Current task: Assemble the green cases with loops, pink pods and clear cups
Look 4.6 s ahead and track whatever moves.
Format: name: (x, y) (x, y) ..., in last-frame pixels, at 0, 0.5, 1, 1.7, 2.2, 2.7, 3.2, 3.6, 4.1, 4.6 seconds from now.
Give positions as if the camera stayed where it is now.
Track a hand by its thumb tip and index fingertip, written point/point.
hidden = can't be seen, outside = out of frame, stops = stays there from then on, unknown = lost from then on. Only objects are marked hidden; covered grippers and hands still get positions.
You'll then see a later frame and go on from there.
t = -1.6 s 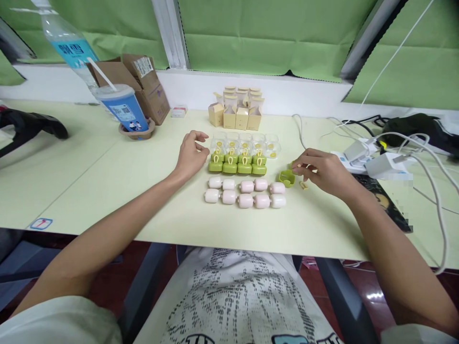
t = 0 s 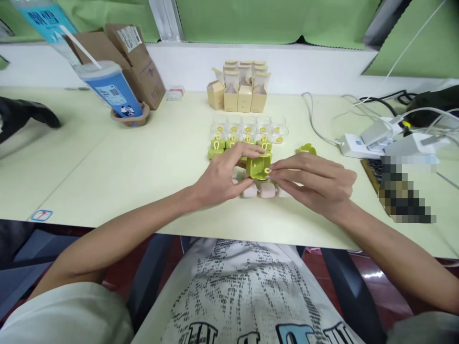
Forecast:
green plastic case: (258, 167) (258, 179) (257, 172) (258, 175) (260, 182) (266, 171) (266, 179) (272, 184) (268, 187) (293, 145)
small yellow loop: (268, 171) hidden hidden hidden hidden (268, 170) (258, 170) (251, 170) (272, 151) (293, 131)
left hand: (258, 179)/(262, 160) (265, 193)/(278, 171) (266, 193)/(266, 164) (266, 197)/(265, 169) (269, 203)/(268, 177) (267, 186)/(269, 163) (266, 188)/(279, 173) (268, 174)/(264, 174) (266, 175)/(252, 175) (232, 139)/(239, 138)
right hand: (275, 175)/(270, 182) (268, 183)/(264, 187) (275, 184)/(261, 181) (275, 185)/(265, 189) (270, 185)/(272, 198) (274, 177)/(286, 154) (268, 184)/(273, 169) (265, 191)/(273, 174) (261, 196)/(270, 179) (291, 153)/(294, 141)

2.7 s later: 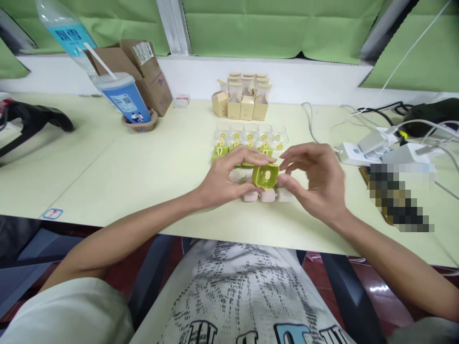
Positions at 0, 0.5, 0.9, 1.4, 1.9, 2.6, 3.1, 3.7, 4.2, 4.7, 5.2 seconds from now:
green plastic case: (265, 176) (269, 184) (273, 189) (265, 191) (288, 152) (278, 153) stops
green plastic case: (305, 159) (305, 159) (305, 159) (305, 159) (305, 159) (305, 159) (305, 159) (305, 159) (305, 159) (305, 159) (304, 144)
small yellow loop: (267, 175) (258, 175) (251, 175) (270, 157) (289, 140) (279, 144) stops
small yellow loop: hidden hidden hidden hidden (310, 179) (310, 179) (310, 179) (310, 179) (319, 171) (323, 162) (313, 147)
left hand: (266, 190)/(267, 168) (265, 192)/(277, 178) (267, 178)/(263, 178) (265, 179)/(252, 180) (233, 146)/(240, 145) (215, 147)/(212, 133) (215, 146)/(212, 135) (210, 141)/(208, 129) (212, 141)/(211, 130) (211, 143)/(211, 129) (219, 140)/(216, 124)
right hand: (273, 182)/(283, 160) (267, 188)/(272, 174) (264, 195)/(272, 179) (260, 199)/(269, 183) (289, 159)/(291, 149) (282, 158)/(276, 154) (295, 148)/(292, 142) (304, 167)/(323, 170) (315, 164)/(326, 161) (321, 163)/(325, 163) (311, 151)/(313, 149)

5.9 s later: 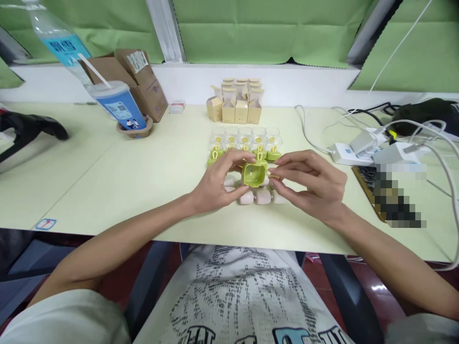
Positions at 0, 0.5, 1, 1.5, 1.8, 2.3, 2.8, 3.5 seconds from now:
green plastic case: (255, 174) (257, 186) (255, 189) (260, 185) (262, 190) (270, 191) (269, 198) (284, 161)
small yellow loop: (270, 173) hidden hidden hidden hidden (258, 183) (258, 187) hidden
left hand: (253, 188)/(257, 159) (257, 198)/(266, 166) (263, 208)/(265, 172) (261, 200)/(262, 170) (266, 209)/(268, 177) (265, 187)/(256, 185) (265, 186)/(250, 186) (216, 134)/(212, 140)
right hand: (273, 178)/(267, 173) (264, 190)/(260, 195) (262, 192)/(257, 201) (260, 188)/(259, 172) (256, 188)/(259, 178) (262, 190)/(264, 182) (265, 199)/(268, 193) (289, 162)/(280, 154)

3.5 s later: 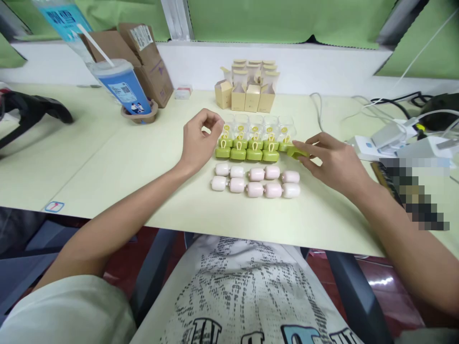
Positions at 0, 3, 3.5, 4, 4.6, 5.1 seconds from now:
green plastic case: (297, 152) (286, 159) stops
left hand: (226, 120)/(220, 126) (217, 134)/(216, 137) (219, 140)/(221, 141) (224, 160)/(217, 153) (221, 162)/(227, 148) (217, 143)/(225, 143)

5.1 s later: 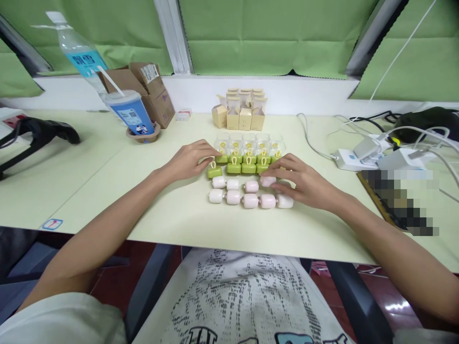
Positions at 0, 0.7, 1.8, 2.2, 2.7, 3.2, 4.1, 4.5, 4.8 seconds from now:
green case with yellow loop: (222, 159) (198, 152) (251, 180) (251, 181) (261, 179) (262, 179) (255, 186) (274, 169) (274, 171)
pink pod: (268, 181) (287, 156) (260, 182) (260, 183) (252, 180) (254, 184) (254, 186) (267, 167) (269, 170)
left hand: (214, 158)/(222, 159) (206, 157)/(208, 149) (257, 194)/(250, 173) (257, 197)/(247, 176) (259, 197)/(258, 177) (260, 201)/(263, 178) (261, 205)/(263, 180) (265, 209)/(266, 186) (260, 206)/(268, 168)
right hand: (272, 182)/(259, 178) (287, 165)/(287, 146) (262, 192)/(252, 174) (262, 191)/(252, 177) (257, 195)/(264, 179) (262, 194)/(267, 184) (260, 203)/(265, 183) (266, 180)/(273, 160) (268, 183)/(278, 164)

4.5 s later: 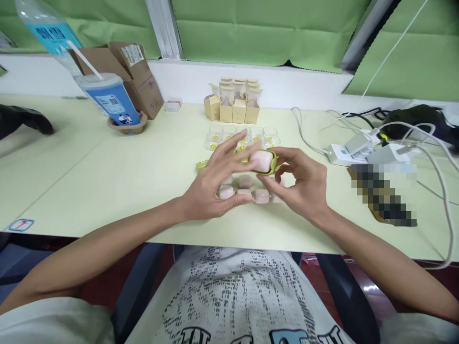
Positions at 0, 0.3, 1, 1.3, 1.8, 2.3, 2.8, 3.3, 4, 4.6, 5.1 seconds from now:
green case with yellow loop: (268, 163) (270, 165) (255, 173) (204, 136) (211, 149) (215, 149) stops
green case with yellow loop: (202, 166) (202, 166) (202, 166) (202, 166) (202, 166) (202, 166) (211, 163) (209, 163) (198, 151) (240, 167) (242, 175)
pink pod: (261, 161) (262, 164) (249, 182) hidden hidden hidden hidden hidden hidden hidden hidden
pink pod: hidden hidden hidden hidden hidden hidden hidden hidden (278, 182) (268, 172) (258, 177)
left hand: (259, 205)/(259, 181) (253, 202)/(262, 162) (245, 186)/(255, 165) (205, 149)/(202, 131) (212, 158)/(210, 147) (216, 155)/(214, 146) (213, 152)/(213, 148) (203, 145)/(209, 140) (197, 156)/(191, 156) (239, 183)/(236, 151) (247, 194)/(242, 166)
right hand: (259, 175)/(268, 154) (262, 178)/(272, 158) (254, 185)/(250, 159) (271, 170)/(263, 161) (273, 170)/(263, 170) (273, 171)/(263, 174) (273, 172)/(263, 174) (279, 165)/(268, 167) (287, 185)/(270, 181) (270, 186)/(266, 160) (261, 184)/(251, 164)

